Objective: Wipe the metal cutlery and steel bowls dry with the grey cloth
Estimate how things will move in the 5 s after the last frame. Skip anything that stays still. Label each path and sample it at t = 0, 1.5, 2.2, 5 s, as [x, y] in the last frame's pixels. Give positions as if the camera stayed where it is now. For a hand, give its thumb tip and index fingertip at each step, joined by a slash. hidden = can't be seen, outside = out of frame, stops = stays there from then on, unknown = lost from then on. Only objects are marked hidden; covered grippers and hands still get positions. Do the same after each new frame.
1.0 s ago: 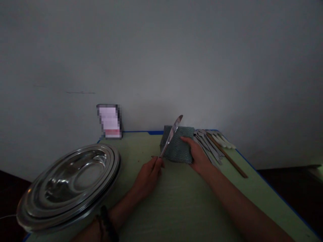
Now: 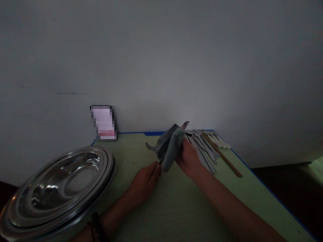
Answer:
steel table knife: [170, 149] [174, 151] [172, 152] [176, 154]
grey cloth: [170, 145] [182, 138] [174, 138] [177, 141]
left hand: [161, 166]/[160, 177] [166, 168]/[163, 184] [167, 169]/[164, 185] [169, 171]/[165, 186]
right hand: [179, 132]/[174, 135] [192, 127]/[184, 127] [184, 132]/[181, 130] [188, 131]/[180, 134]

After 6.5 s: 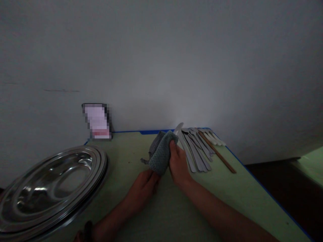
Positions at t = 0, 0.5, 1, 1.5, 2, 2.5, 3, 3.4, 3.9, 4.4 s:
steel table knife: [163, 155] [168, 161] [164, 156] [159, 153] [164, 158] [163, 154] [163, 155] [162, 154] [173, 164] [168, 157]
grey cloth: [161, 151] [171, 154] [165, 150] [157, 151] [160, 152] [162, 150] [162, 150] [159, 154] [177, 143] [163, 153]
left hand: [161, 170]/[158, 184] [169, 187]/[169, 193] [161, 170]/[160, 182] [160, 168]/[157, 182] [165, 178]/[156, 191] [163, 169]/[159, 181] [163, 170]/[159, 182] [164, 172]/[159, 184] [164, 197]/[155, 203] [167, 187]/[159, 200]
right hand: [170, 140]/[164, 149] [169, 142]/[170, 150] [169, 140]/[165, 143] [156, 159]/[155, 150] [159, 149]/[157, 149] [170, 143]/[161, 145] [177, 138]/[158, 144] [161, 146]/[158, 146] [186, 134]/[178, 136] [171, 140]/[164, 149]

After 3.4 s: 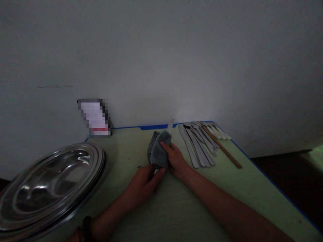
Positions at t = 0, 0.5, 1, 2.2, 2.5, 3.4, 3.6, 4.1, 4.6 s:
steel table knife: [162, 150] [174, 160] [168, 152] [163, 152] [161, 152] [161, 152] [163, 151] [172, 153] [169, 151]
grey cloth: [159, 149] [178, 137] [164, 148] [159, 147] [158, 147] [158, 148] [160, 147] [172, 136] [166, 139]
left hand: [165, 168]/[160, 180] [165, 194]/[156, 200] [168, 184]/[160, 197] [166, 174]/[161, 185] [164, 171]/[161, 180] [162, 165]/[156, 182] [164, 171]/[157, 183] [168, 180]/[159, 191] [166, 177]/[161, 187]
right hand: [160, 141]/[158, 142] [187, 128]/[180, 130] [171, 135]/[164, 144] [165, 133]/[161, 145] [164, 134]/[160, 145] [164, 135]/[160, 146] [167, 134]/[161, 142] [182, 126]/[173, 130] [177, 127]/[170, 133]

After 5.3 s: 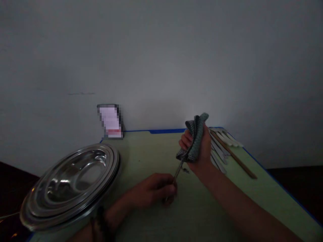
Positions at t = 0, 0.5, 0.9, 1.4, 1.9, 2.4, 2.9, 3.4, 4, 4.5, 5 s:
steel table knife: [182, 161] [178, 149] [187, 153] [181, 152] [175, 151] [186, 153] [182, 155] [177, 152] [187, 153] [183, 155] [177, 154]
grey cloth: [194, 138] [180, 144] [200, 129] [185, 140] [176, 146] [202, 132] [188, 141] [179, 147] [205, 132] [191, 141] [178, 153]
left hand: [176, 186]/[174, 197] [175, 174]/[170, 187] [179, 182]/[173, 191] [179, 181]/[171, 192] [175, 172]/[169, 187] [172, 171]/[167, 193] [174, 173]/[168, 192] [172, 169]/[169, 184] [173, 171]/[168, 194] [174, 172]/[170, 194] [174, 185]/[168, 189]
right hand: [204, 119]/[193, 134] [195, 124]/[180, 132] [212, 114]/[198, 123] [198, 125]/[181, 134] [188, 129]/[177, 132] [211, 117]/[203, 128] [200, 127]/[189, 138] [188, 132]/[179, 142] [214, 118]/[208, 130] [201, 127]/[193, 138] [188, 136]/[178, 149]

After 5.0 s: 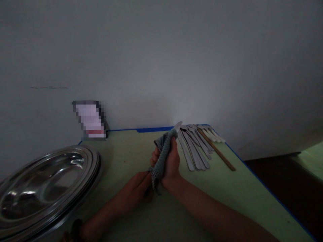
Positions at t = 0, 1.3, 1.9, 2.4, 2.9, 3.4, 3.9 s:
steel table knife: [163, 155] [165, 154] [158, 149] [160, 151] [168, 148] [169, 140] [147, 156]
grey cloth: [163, 153] [172, 141] [154, 150] [157, 146] [165, 141] [164, 141] [161, 168]
left hand: [158, 187]/[153, 190] [157, 171]/[154, 190] [155, 169]/[153, 184] [155, 170]/[153, 188] [159, 178]/[163, 189] [154, 168]/[152, 181] [137, 154]/[144, 147]
right hand: [173, 136]/[163, 149] [180, 126]/[171, 133] [164, 134]/[153, 144] [171, 132]/[158, 140] [177, 128]/[167, 133] [168, 128]/[163, 133] [150, 164]/[151, 170]

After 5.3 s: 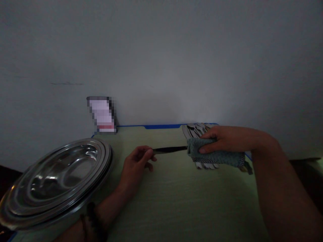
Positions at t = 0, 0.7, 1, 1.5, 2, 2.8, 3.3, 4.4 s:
steel table knife: [186, 148] [184, 148] [184, 148] [186, 146] [183, 146] [175, 150] [181, 155] [164, 135]
grey cloth: [215, 153] [216, 153] [217, 153] [217, 152] [214, 152] [199, 160] [207, 160] [182, 148]
left hand: [154, 150]/[152, 152] [157, 151]/[160, 154] [158, 151]/[161, 154] [153, 147]/[160, 152] [152, 149]/[152, 147] [159, 163]/[157, 147] [156, 156]/[159, 159] [158, 151]/[159, 150]
right hand: [201, 153]/[204, 155] [201, 152]/[204, 155] [202, 152]/[205, 156] [202, 151]/[205, 155] [200, 151]/[205, 155] [184, 155]/[189, 157] [193, 159]/[199, 163] [172, 139]/[175, 146]

